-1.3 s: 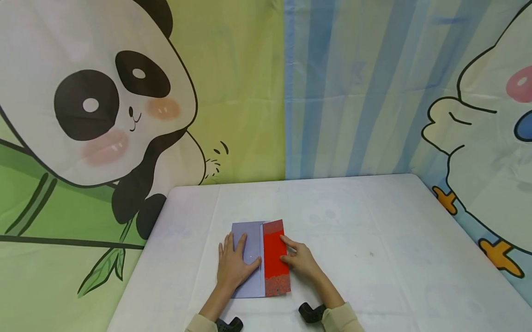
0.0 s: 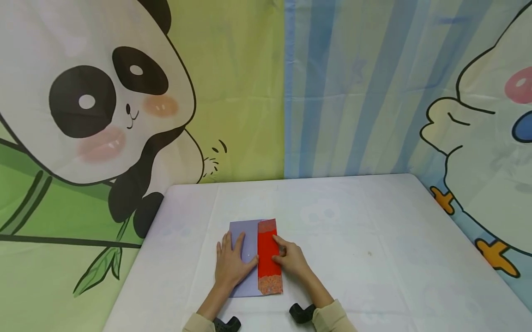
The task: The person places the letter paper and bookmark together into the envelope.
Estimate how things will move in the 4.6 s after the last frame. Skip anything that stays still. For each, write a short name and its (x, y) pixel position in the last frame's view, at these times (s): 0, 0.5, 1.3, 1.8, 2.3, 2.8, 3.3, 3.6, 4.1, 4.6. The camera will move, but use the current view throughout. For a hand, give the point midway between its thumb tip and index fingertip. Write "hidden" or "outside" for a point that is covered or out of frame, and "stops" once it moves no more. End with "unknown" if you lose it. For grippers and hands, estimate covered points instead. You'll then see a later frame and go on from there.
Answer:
right hand: (271, 247) (267, 248) (269, 253) (267, 252) (267, 252) (267, 253) (266, 252) (266, 252) (266, 252) (259, 252)

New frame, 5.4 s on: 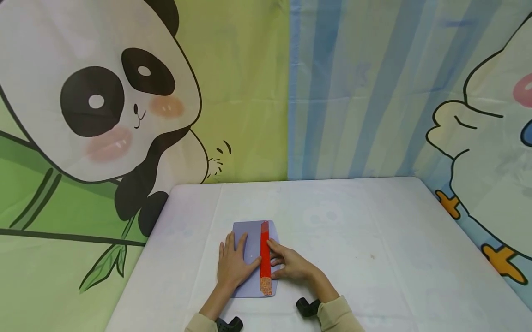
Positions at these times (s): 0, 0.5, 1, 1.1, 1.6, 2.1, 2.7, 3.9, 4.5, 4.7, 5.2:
right hand: (267, 260) (268, 261) (266, 261) (265, 261) (262, 265) (263, 266) (262, 269) stops

